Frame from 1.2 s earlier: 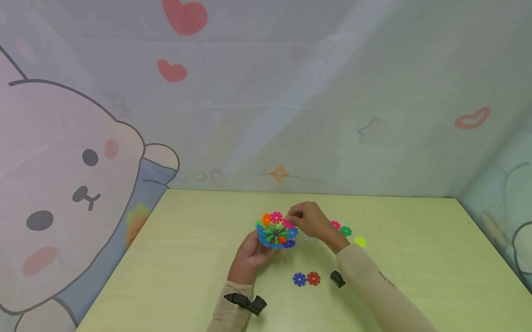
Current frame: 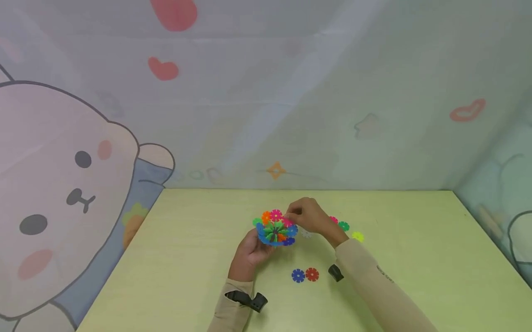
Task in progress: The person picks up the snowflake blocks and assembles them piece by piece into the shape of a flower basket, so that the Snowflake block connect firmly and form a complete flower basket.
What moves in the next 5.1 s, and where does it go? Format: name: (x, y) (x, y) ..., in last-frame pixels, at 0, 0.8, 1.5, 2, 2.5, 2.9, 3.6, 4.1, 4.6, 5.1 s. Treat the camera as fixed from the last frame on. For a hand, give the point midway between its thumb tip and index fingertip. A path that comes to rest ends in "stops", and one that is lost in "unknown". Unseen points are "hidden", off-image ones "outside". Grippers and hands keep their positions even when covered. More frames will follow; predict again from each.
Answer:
multicolored snowflake block basket: (276, 231) (276, 227) (276, 227) (276, 227) (278, 226) (278, 227) (278, 224) (279, 219) (278, 213) (286, 210)
right hand: (283, 215) (286, 211) (287, 211) (286, 212) (285, 212) (285, 214) (285, 210) (288, 203) (277, 216) (284, 210)

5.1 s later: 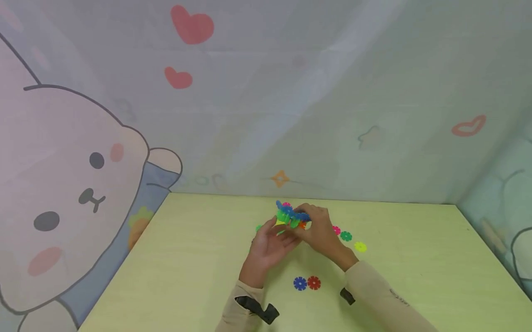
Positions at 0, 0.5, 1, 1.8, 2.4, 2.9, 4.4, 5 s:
multicolored snowflake block basket: (290, 217) (292, 212) (298, 219) (299, 229) (299, 231) (296, 234) (294, 237) (295, 243)
pink snowflake block: hidden hidden (294, 235) (292, 241) (290, 243) (288, 246) (290, 248) (292, 256)
green snowflake block: (346, 236) hidden hidden hidden hidden (346, 235) (315, 235) (315, 240)
left hand: (279, 216) (270, 206) (278, 209) (284, 218) (285, 219) (282, 221) (282, 226) (287, 233)
right hand: (288, 216) (288, 214) (295, 215) (301, 218) (302, 220) (340, 229) (311, 231) (310, 234)

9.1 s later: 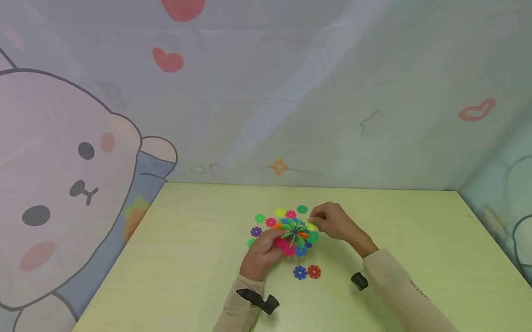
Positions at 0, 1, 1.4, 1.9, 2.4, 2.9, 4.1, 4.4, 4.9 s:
pink snowflake block: (289, 250) (285, 237) (276, 235) (276, 239) (276, 239) (278, 240) (278, 237) hidden hidden
green snowflake block: (313, 237) (312, 231) (300, 237) (301, 240) (301, 239) (303, 240) (303, 239) (297, 239) (299, 244)
yellow snowflake block: (312, 227) (313, 223) (306, 226) (307, 230) (307, 229) (308, 232) (311, 232) (307, 233) (310, 238)
purple snowflake block: (324, 222) (324, 222) (324, 222) (325, 222) (319, 215) (310, 220) (310, 224) (308, 221) (313, 226)
left hand: (286, 225) (284, 212) (281, 216) (281, 220) (281, 219) (283, 221) (286, 218) (281, 216) (284, 221)
right hand: (306, 218) (309, 216) (316, 209) (320, 220) (313, 213) (306, 216) (306, 216) (323, 210) (328, 219)

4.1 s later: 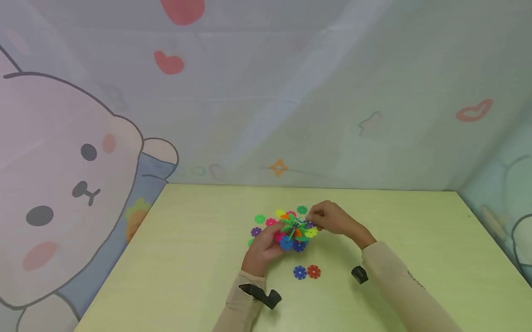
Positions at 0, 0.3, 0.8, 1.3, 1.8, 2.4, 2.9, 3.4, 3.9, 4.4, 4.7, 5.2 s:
green snowflake block: (303, 239) (297, 239) (299, 244) (298, 245) (299, 248) (300, 250) (298, 248) (298, 247) (285, 236) (281, 239) stops
yellow snowflake block: (311, 232) (307, 233) (310, 238) (311, 241) (312, 242) (312, 245) (311, 244) (309, 244) (297, 238) (294, 240) (295, 240) (297, 243)
purple snowflake block: (309, 224) (308, 221) (312, 226) (313, 228) (314, 231) (314, 232) (313, 232) (312, 232) (306, 231) (302, 232) (303, 232) (307, 236)
pink snowflake block: hidden hidden (334, 221) (309, 213) (309, 218) (308, 220) (306, 221) (306, 222) (307, 221) (301, 220) (304, 221) (307, 225)
white snowflake block: hidden hidden hidden hidden hidden hidden hidden hidden hidden hidden (310, 228) (302, 215)
right hand: (306, 216) (323, 211) (328, 220) (303, 209) (302, 212) (300, 215) (300, 216) (299, 218) (302, 214) (305, 221) (305, 225) (297, 209)

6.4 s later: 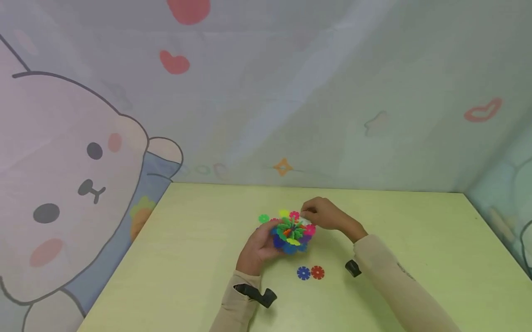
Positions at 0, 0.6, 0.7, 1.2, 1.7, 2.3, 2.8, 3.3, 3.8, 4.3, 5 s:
multicolored snowflake block basket: (293, 233) (288, 222) (287, 222) (285, 222) (283, 223) (293, 228) (296, 229) (297, 232) (297, 233) (289, 229) (286, 229)
green snowflake block: (282, 234) (277, 211) (276, 212) (271, 210) (270, 211) (280, 216) (283, 216) (285, 220) (284, 221) (275, 217) (272, 217)
yellow snowflake block: (293, 242) (279, 225) (276, 226) (273, 222) (272, 222) (280, 230) (282, 230) (284, 233) (284, 234) (275, 229) (272, 229)
purple snowflake block: (305, 239) (290, 233) (287, 234) hidden hidden hidden hidden hidden hidden hidden hidden
pink snowflake block: (310, 230) (301, 230) (299, 231) (296, 226) (294, 228) (302, 238) (304, 240) (307, 243) (306, 244) (298, 238) (295, 240)
white snowflake block: (304, 221) (307, 221) (306, 222) (301, 217) (300, 219) (310, 229) (312, 230) (314, 233) (313, 235) (305, 229) (303, 231)
red snowflake block: (318, 272) (318, 272) (318, 272) (316, 271) (314, 244) (312, 217) (311, 219) (313, 222) (311, 225) (303, 218) (302, 219)
right hand: (298, 214) (304, 215) (305, 216) (311, 265) unknown

